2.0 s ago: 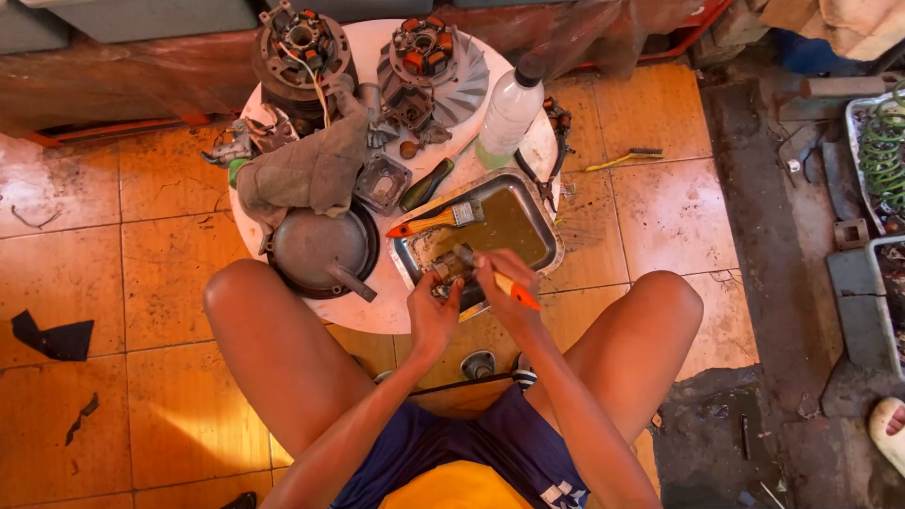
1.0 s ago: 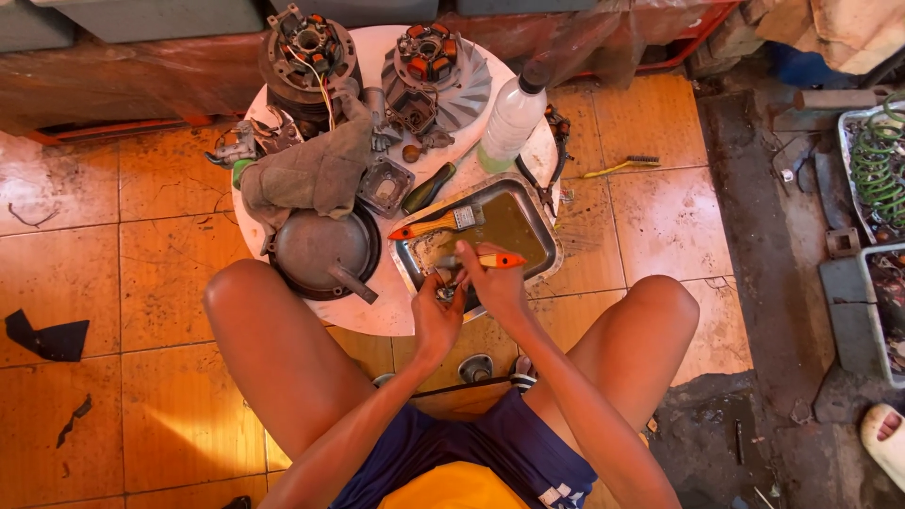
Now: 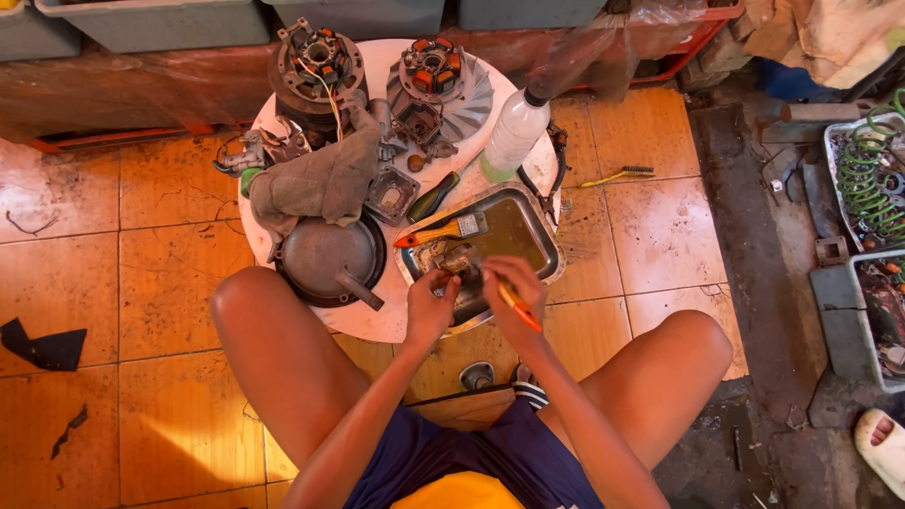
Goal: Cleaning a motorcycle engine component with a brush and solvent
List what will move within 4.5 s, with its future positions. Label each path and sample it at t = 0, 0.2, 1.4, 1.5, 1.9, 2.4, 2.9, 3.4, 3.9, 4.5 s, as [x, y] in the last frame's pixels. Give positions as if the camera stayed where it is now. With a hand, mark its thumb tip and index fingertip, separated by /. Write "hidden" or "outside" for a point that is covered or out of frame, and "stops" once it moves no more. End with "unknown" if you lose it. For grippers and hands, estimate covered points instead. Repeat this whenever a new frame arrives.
orange-handled paintbrush: [505, 293] [494, 311] [496, 310] [482, 323] [496, 299] [489, 320] [519, 280] [505, 310] [491, 313] [491, 300]
left hand: [455, 276]/[458, 280] [453, 273]/[455, 275] [441, 270]/[445, 266] [442, 272]/[445, 268] [443, 274]/[444, 269] [436, 270]/[437, 264] [441, 275]/[440, 267] [445, 275]/[438, 263] [443, 269]/[448, 274] [438, 265]/[446, 272]
right hand: [484, 273]/[482, 269] [480, 288]/[474, 281] [483, 294]/[475, 282] [466, 308]/[458, 298] [479, 282]/[473, 274] [475, 301]/[467, 291] [502, 272]/[503, 262] [477, 289]/[472, 282] [465, 299]/[461, 290] [475, 286]/[471, 276]

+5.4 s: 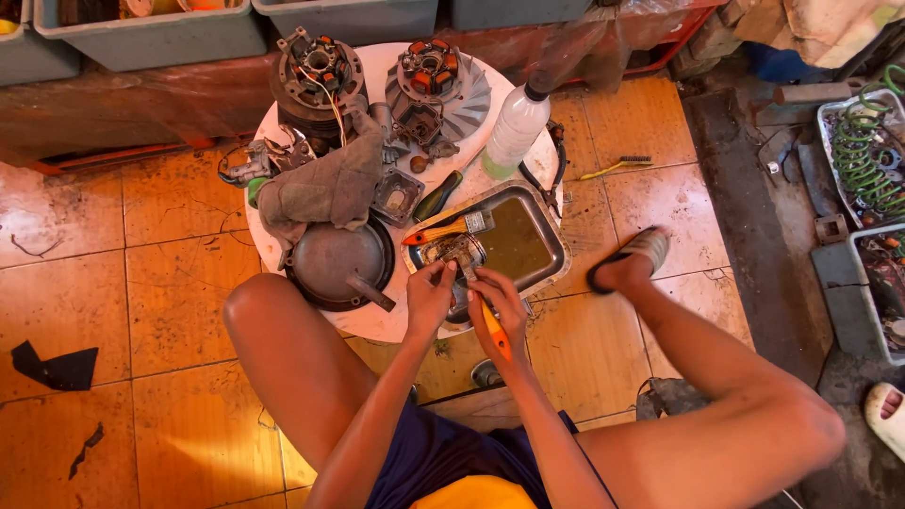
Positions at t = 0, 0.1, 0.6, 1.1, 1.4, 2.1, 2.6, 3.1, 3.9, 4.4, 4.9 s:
orange-handled paintbrush: [485, 310] [487, 310] [491, 316] [494, 306] [521, 289] [509, 285] [509, 275] [508, 286] [501, 309] [521, 290] [518, 286]
right hand: [473, 289]/[468, 285] [473, 287]/[472, 282] [474, 296]/[470, 290] [477, 284]/[471, 280] [500, 269]/[499, 263] [488, 268]/[482, 265] [489, 259]/[482, 257] [487, 267]/[481, 265] [483, 289]/[478, 285] [510, 269]/[501, 264] [502, 264]/[496, 260]

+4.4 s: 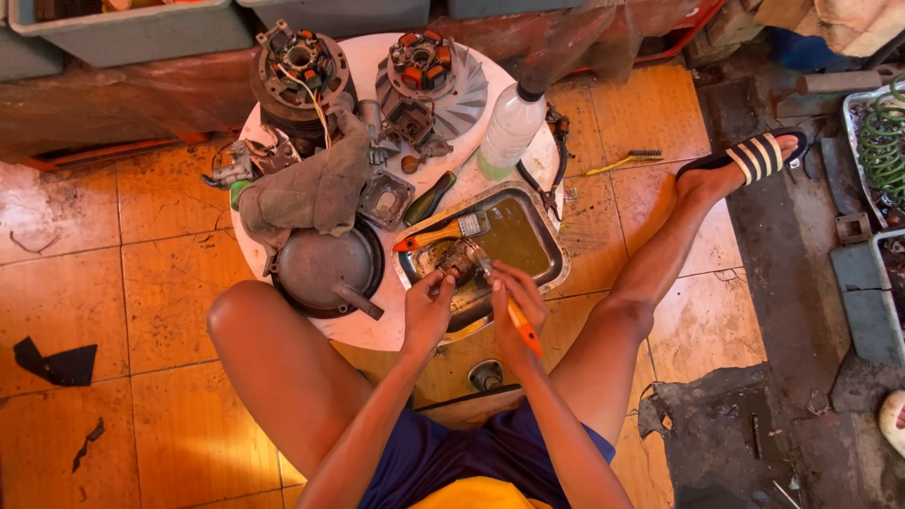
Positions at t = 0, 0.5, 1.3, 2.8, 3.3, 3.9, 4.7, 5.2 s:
orange-handled paintbrush: [509, 304] [506, 300] [494, 282] [489, 314] [499, 320] [506, 312] [506, 310] [504, 299]
right hand: [498, 282]/[489, 276] [490, 278]/[483, 272] [470, 273]/[457, 270] [468, 292]/[460, 288] [479, 305]/[474, 296] [493, 293]/[486, 286] [491, 288]/[482, 283] [491, 285]/[483, 280]

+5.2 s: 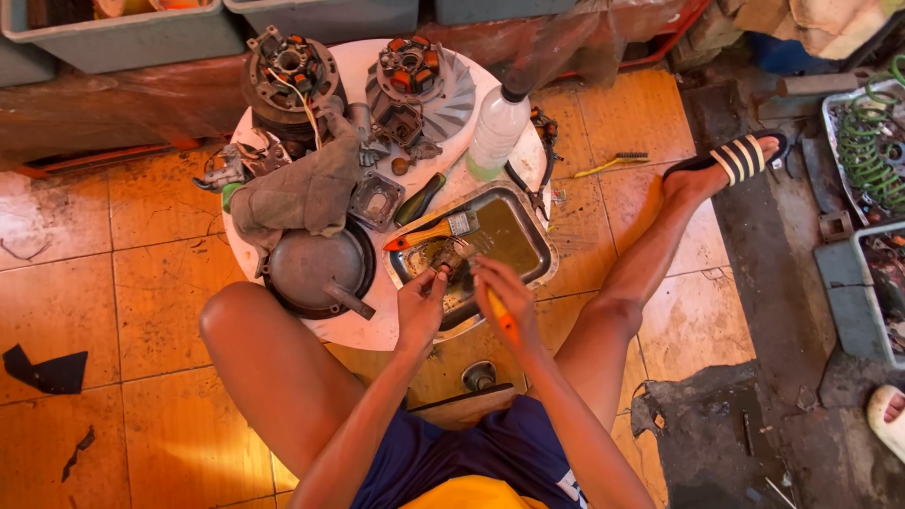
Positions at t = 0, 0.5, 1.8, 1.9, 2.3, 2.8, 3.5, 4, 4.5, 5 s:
left hand: [440, 275]/[448, 281] [439, 275]/[446, 279] [456, 296]/[469, 243] [459, 295]/[468, 245] [458, 292]/[467, 243] [458, 292]/[467, 243] [453, 291]/[464, 244] [460, 293]/[466, 241] stops
right hand: [479, 282]/[471, 277] [472, 279]/[467, 272] [478, 287]/[475, 278] [472, 282]/[469, 273] [466, 285]/[461, 277] [464, 283]/[455, 274] [457, 291]/[446, 284] [478, 285]/[471, 276] [481, 295]/[477, 287] [470, 289]/[464, 284]

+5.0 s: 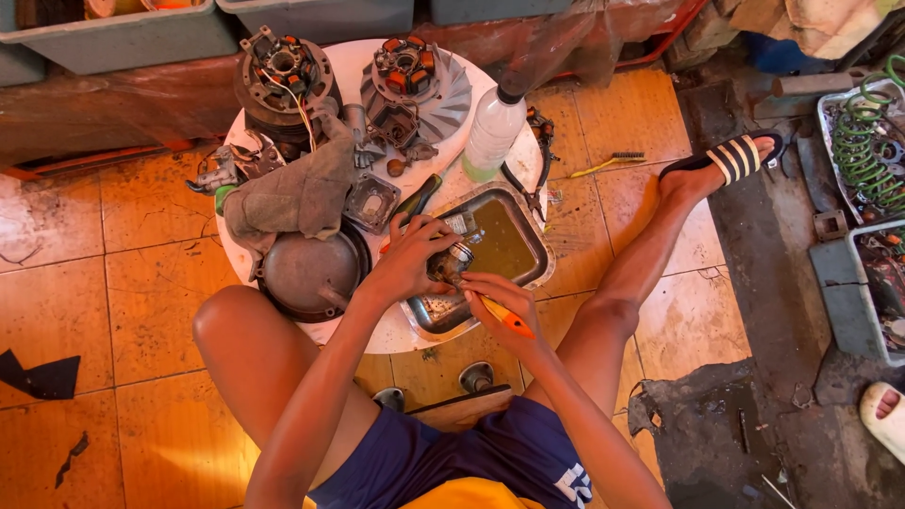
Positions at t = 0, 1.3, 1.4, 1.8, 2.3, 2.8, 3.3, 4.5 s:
orange-handled paintbrush: [493, 307] [483, 308] [474, 301] [492, 308] [505, 298] [518, 284] [490, 290] [489, 299]
right hand: [466, 293]/[460, 287] [458, 300]/[450, 292] [450, 293]/[441, 287] [468, 298]/[461, 291] [479, 292]/[473, 288] [495, 263]/[490, 258] [472, 278]/[466, 273] [473, 285]/[467, 280]

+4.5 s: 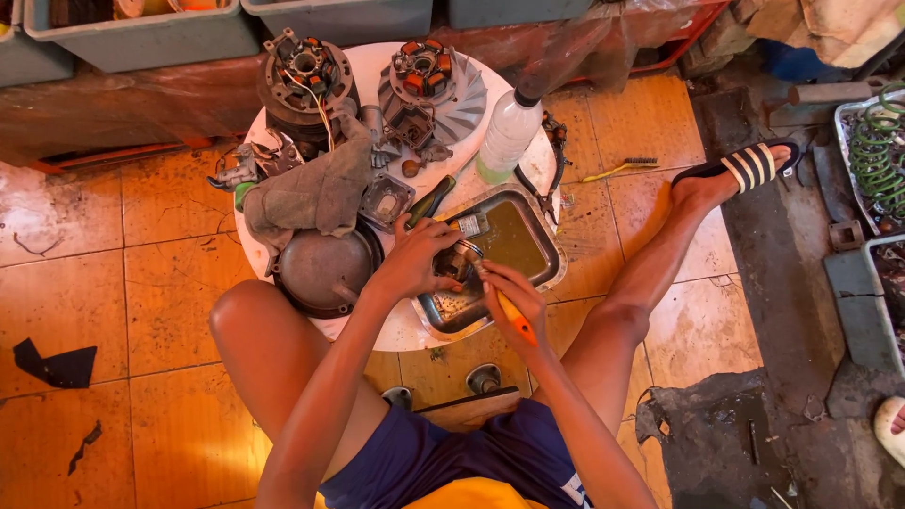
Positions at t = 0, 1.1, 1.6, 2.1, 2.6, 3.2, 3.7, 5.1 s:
orange-handled paintbrush: [502, 298] [498, 312] [504, 311] [516, 290] [510, 303] [511, 311] [516, 311] [494, 330]
right hand: [487, 284]/[481, 279] [483, 294]/[476, 289] [485, 290]/[482, 286] [507, 276]/[506, 269] [492, 284]/[486, 280] [493, 293]/[487, 290] [499, 291]/[492, 286] [475, 308]/[469, 306]

